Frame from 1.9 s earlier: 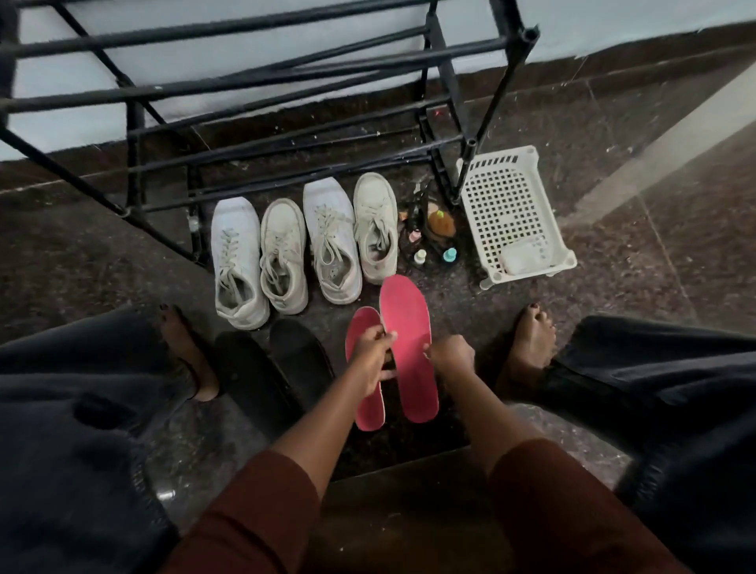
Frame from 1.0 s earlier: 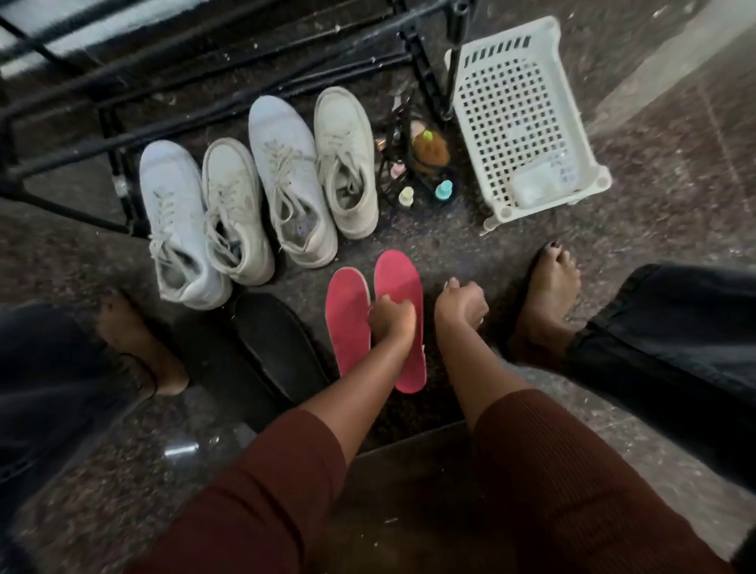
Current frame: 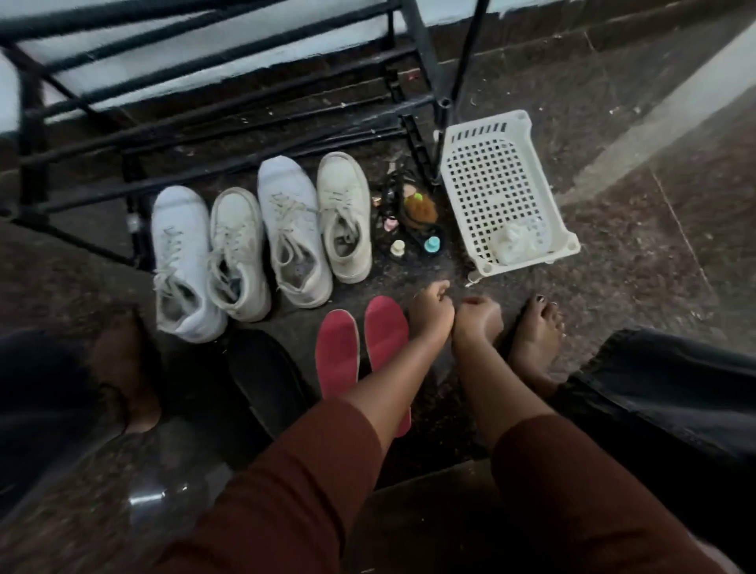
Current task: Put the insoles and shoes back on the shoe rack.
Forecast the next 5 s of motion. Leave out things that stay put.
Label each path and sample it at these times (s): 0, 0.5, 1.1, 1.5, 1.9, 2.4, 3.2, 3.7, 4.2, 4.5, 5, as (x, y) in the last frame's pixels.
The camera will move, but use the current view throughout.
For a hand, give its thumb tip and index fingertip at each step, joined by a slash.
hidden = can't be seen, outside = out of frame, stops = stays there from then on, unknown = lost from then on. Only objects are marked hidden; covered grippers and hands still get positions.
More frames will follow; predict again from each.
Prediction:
pink insole: (389, 349) (389, 349) (389, 349) (389, 349) (389, 349) (389, 349) (389, 349) (367, 373) (384, 357) (384, 361) (374, 360)
pink insole: (338, 365) (338, 365) (338, 365) (338, 365) (338, 365) (338, 365) (338, 365) (336, 378) (339, 367) (341, 369) (329, 350)
black insole: (207, 402) (207, 402) (218, 413) (216, 406) (169, 321) (100, 145) (75, 121) (81, 123) stops
black insole: (272, 385) (272, 385) (272, 401) (279, 400) (253, 324) (193, 139) (170, 110) stops
left hand: (440, 300)/(448, 282) (290, 394)/(292, 379) (221, 448)/(214, 449) (226, 453)/(214, 448) (190, 377)/(173, 365) (96, 183)/(88, 176) (82, 165)/(59, 156) (320, 366)/(291, 353) (365, 403)/(313, 386) (363, 402)/(322, 393) (350, 392)/(305, 377)
right hand: (468, 308)/(465, 300) (299, 385)/(309, 384) (303, 409)/(301, 402) (311, 418)/(303, 404) (284, 349)/(282, 339) (214, 143)/(232, 141) (213, 140)/(228, 134) (379, 361)/(389, 354) (368, 395)/(409, 385) (366, 399)/(405, 391) (357, 400)/(392, 392)

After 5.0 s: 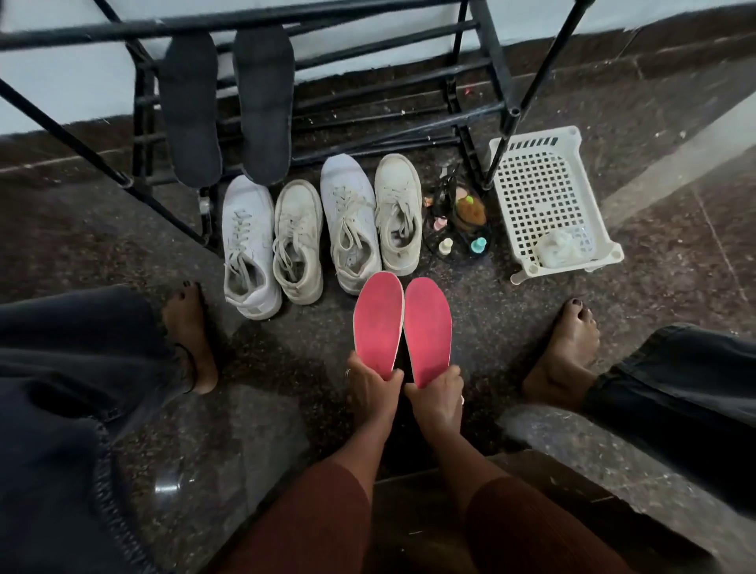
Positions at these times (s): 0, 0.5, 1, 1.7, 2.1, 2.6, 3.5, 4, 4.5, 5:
pink insole: (429, 341) (432, 150) (407, 60) (407, 69) stops
pink insole: (378, 334) (353, 147) (341, 54) (344, 71) stops
white sneaker: (249, 247) (249, 247) (249, 247) (249, 247) (249, 247) (246, 249) (252, 312) (237, 301) (52, 64) outside
white sneaker: (351, 222) (351, 222) (351, 222) (351, 222) (351, 222) (349, 221) (350, 275) (365, 273) (291, 36) outside
left hand: (397, 374)/(354, 357) (375, 192)/(312, 172) (367, 74)/(324, 81) (329, 119)/(315, 120) (281, 282)/(275, 275) (264, 305)/(242, 279) (308, 410)/(289, 376) (290, 430)/(305, 419) (112, 272)/(108, 226) outside
right hand: (405, 380)/(437, 377) (399, 214)/(444, 202) (381, 87)/(425, 74) (386, 149)/(408, 135) (328, 277)/(335, 262) (349, 288)/(356, 264) (349, 342)/(362, 339) (348, 385)/(362, 392) (274, 223)/(306, 226) outside

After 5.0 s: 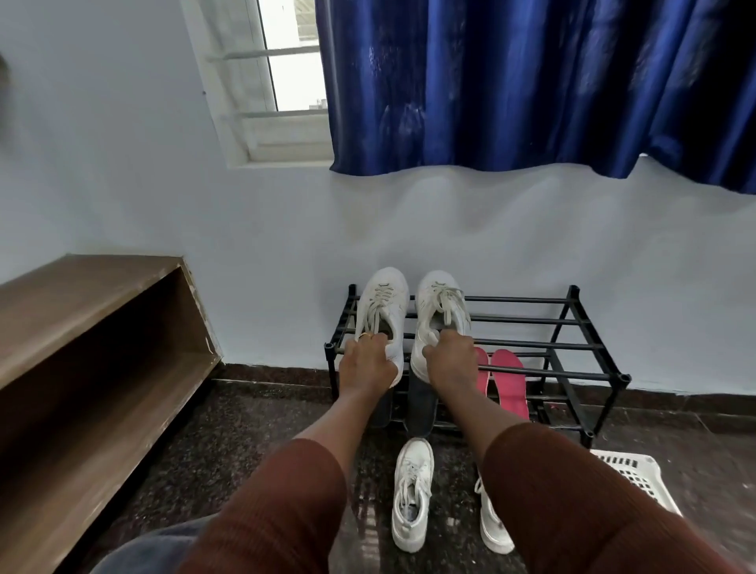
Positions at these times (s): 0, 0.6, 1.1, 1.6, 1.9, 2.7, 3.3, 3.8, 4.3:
white sneaker: (439, 324) (421, 322) stops
cream sneaker with pink heel: (412, 495) (412, 495) (412, 495) (412, 495) (412, 495) (428, 509) (455, 514) (495, 420) (499, 324)
cream sneaker with pink heel: (494, 511) (494, 511) (494, 511) (494, 511) (494, 511) (485, 508) (512, 525) (565, 430) (552, 331)
left hand: (377, 357)/(381, 344) (372, 342)/(376, 332) (391, 362)/(378, 322) (426, 487)/(419, 451) (429, 528)/(416, 489) (435, 554)/(423, 558) outside outside/(507, 553) (506, 347)/(500, 354)
right hand: (434, 347)/(439, 347) (418, 338)/(420, 336) (423, 367)/(435, 323) (454, 488)/(472, 459) (471, 535)/(486, 513) (476, 545)/(482, 549) outside (558, 490)/(569, 506) (556, 355)/(561, 362)

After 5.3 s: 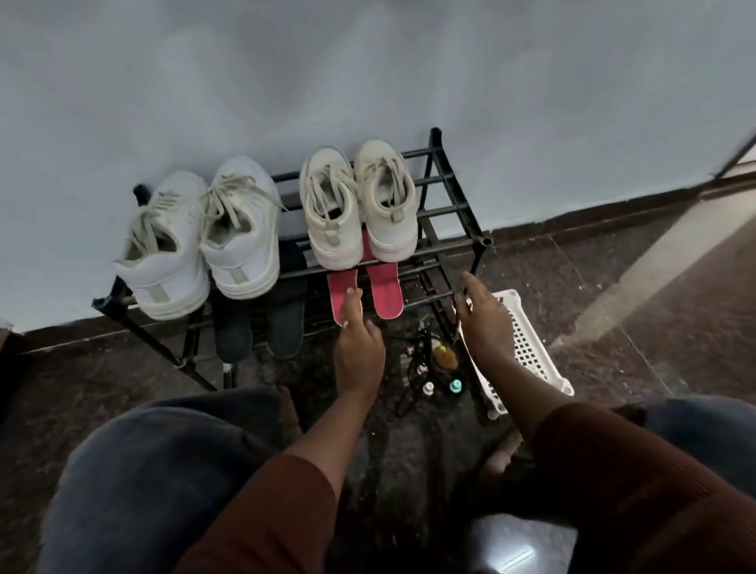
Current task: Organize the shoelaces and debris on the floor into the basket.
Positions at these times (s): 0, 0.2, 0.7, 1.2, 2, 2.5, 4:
black shoelaces: (428, 379) (428, 379) (428, 379) (427, 386) (434, 338) (458, 315) (427, 332)
left hand: (368, 322)/(352, 288) (377, 368)/(372, 348) (393, 407)/(390, 407) (401, 392)/(397, 390) (415, 351)/(413, 335) (417, 297)/(428, 305) (418, 311)/(421, 314)
right hand: (459, 298)/(466, 274) (483, 357)/(486, 345) (442, 406)/(437, 410) (428, 402)/(428, 406) (444, 322)/(442, 323) (453, 291)/(456, 301) (421, 307)/(416, 308)

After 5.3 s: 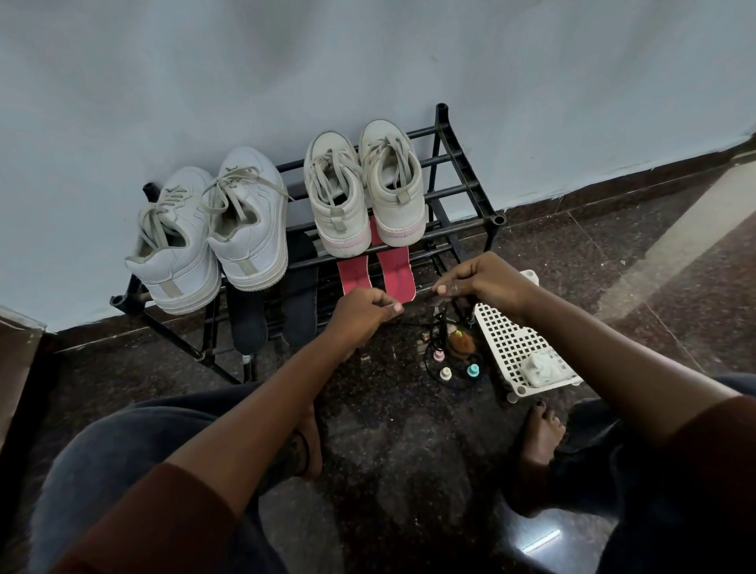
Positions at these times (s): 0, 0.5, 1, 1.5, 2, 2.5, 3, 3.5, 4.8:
left hand: (402, 306)/(399, 311) (417, 303)/(414, 290) (403, 312)/(401, 320) (405, 309)/(401, 300) (395, 309)/(392, 317) (390, 315)/(385, 311) (413, 318)/(407, 322) (391, 328)/(385, 325) (424, 315)/(420, 315)
right hand: (441, 292)/(437, 294) (429, 294)/(422, 295) (437, 298)/(432, 298) (434, 292)/(429, 292) (444, 291)/(438, 292) (440, 284)/(433, 283) (440, 300)/(432, 298) (440, 284)/(432, 283) (433, 306)/(425, 302)

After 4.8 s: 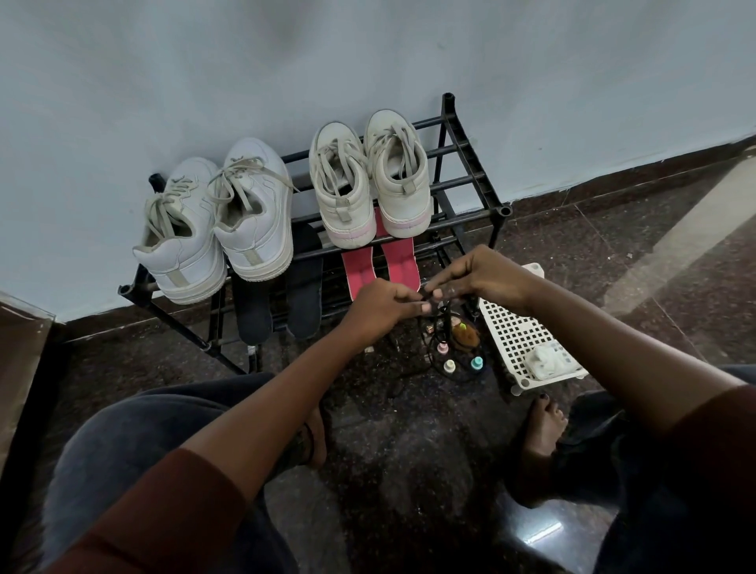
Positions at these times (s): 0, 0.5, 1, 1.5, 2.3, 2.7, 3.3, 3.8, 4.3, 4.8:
black shoelaces: (431, 315) (426, 302) (422, 301) (422, 286) (424, 298) (416, 297) (427, 283) (439, 300) (429, 317) (439, 300)
left hand: (429, 306)/(425, 306) (395, 307)/(388, 310) (374, 292)/(385, 274) (407, 257)/(408, 256) (417, 262)/(422, 260) (412, 253)/(419, 257) (341, 224)/(344, 221) (364, 246)/(372, 221) (420, 293)/(419, 320) (382, 299)/(375, 313)
right hand: (437, 296)/(429, 292) (461, 276)/(454, 274) (452, 263)/(454, 264) (428, 270)/(428, 251) (420, 264)/(438, 246) (412, 261)/(402, 267) (438, 288)/(426, 289) (445, 290)/(438, 298) (426, 300)/(424, 304) (450, 290)/(451, 297)

